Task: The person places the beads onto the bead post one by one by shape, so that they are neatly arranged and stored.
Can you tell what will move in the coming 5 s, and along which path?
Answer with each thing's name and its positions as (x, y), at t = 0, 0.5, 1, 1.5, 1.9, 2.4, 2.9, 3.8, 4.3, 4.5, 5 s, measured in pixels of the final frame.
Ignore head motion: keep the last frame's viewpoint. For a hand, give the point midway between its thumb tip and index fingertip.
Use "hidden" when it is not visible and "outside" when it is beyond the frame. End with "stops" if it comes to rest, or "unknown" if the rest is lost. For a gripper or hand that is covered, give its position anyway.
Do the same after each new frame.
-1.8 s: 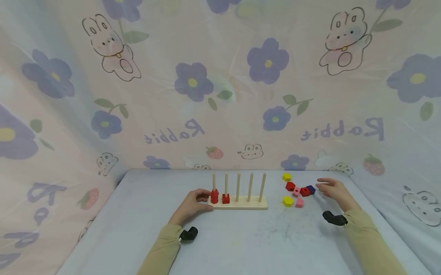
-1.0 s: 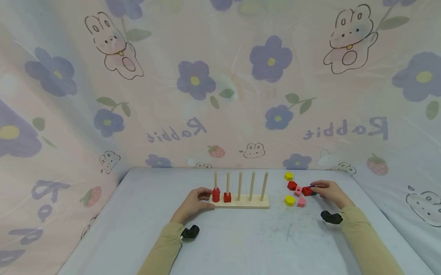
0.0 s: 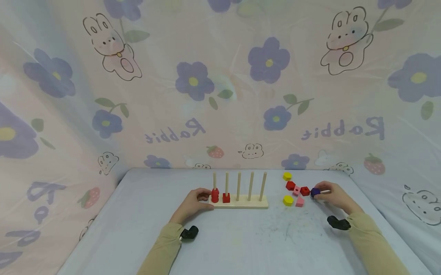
purple cube bead: (316, 192) (299, 167) (262, 158) (235, 166) (227, 170) (227, 173) (227, 191) stops
right hand: (318, 194) (302, 166) (265, 159) (237, 167) (229, 171) (230, 174) (230, 192) (241, 200) (261, 199) (276, 190) (304, 179)

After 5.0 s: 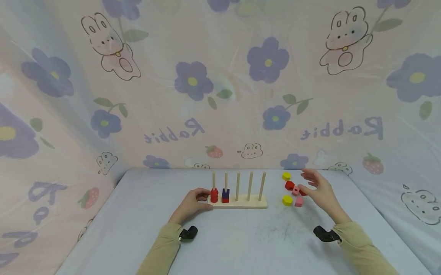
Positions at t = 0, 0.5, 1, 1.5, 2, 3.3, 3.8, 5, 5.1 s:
red cube bead: (303, 192) (303, 192) (304, 191) (305, 186) (284, 167) (227, 171) (226, 181) (226, 189) (226, 189)
right hand: (303, 179) (309, 187) (307, 192) (306, 188) (285, 168) (228, 172) (229, 182) (250, 193) (256, 193)

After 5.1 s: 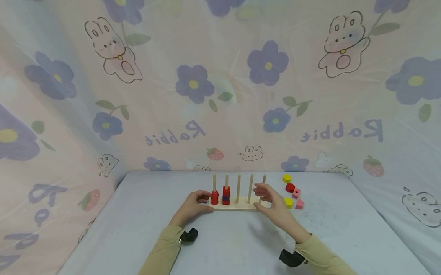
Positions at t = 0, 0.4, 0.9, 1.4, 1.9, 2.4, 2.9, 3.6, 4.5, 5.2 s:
yellow hexagonal bead: (289, 202) (289, 202) (289, 202) (288, 202) (289, 203) (287, 203) (282, 178) (244, 170) (239, 176) (238, 195)
right hand: (256, 195) (279, 192) (289, 193) (290, 201) (290, 205) (289, 204) (284, 179) (247, 170) (242, 177) (242, 195)

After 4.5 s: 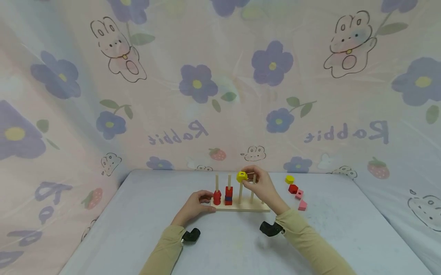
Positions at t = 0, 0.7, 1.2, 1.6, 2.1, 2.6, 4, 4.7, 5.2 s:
yellow hexagonal bead: (242, 176) (241, 196) (240, 201) stops
red hexagonal bead: (294, 189) (294, 189) (294, 189) (294, 189) (294, 189) (294, 189) (291, 190) (287, 175) (273, 164)
right hand: (244, 177) (244, 195) (247, 199) (262, 202) (290, 186) (294, 183) (292, 192) (289, 175) (276, 164)

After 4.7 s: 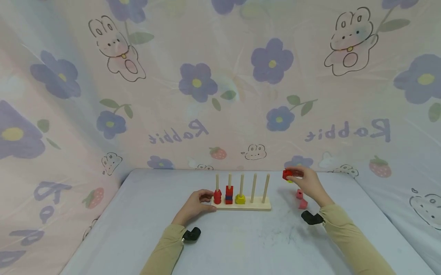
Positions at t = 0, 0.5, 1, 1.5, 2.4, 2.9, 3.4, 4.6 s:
red hexagonal bead: (287, 174) (274, 163) (254, 165) (244, 170) (241, 181) (241, 194) stops
right hand: (289, 174) (276, 163) (256, 165) (246, 170) (245, 181) (245, 192) (253, 190) (291, 169)

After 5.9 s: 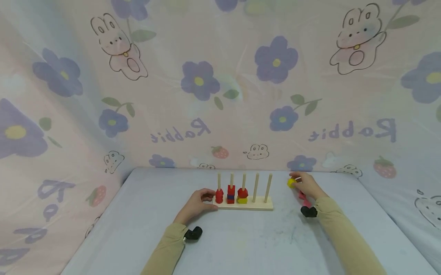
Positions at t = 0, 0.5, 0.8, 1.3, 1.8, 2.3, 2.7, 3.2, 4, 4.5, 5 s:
yellow hexagonal bead: (291, 183) (292, 185) (292, 186) (288, 175) (272, 161) (250, 169) (246, 170) (244, 171) (244, 174) (243, 185) (243, 187)
right hand: (294, 180) (293, 185) (293, 185) (289, 175) (275, 161) (253, 169) (248, 171) (248, 170) (247, 174) (247, 185) (250, 186)

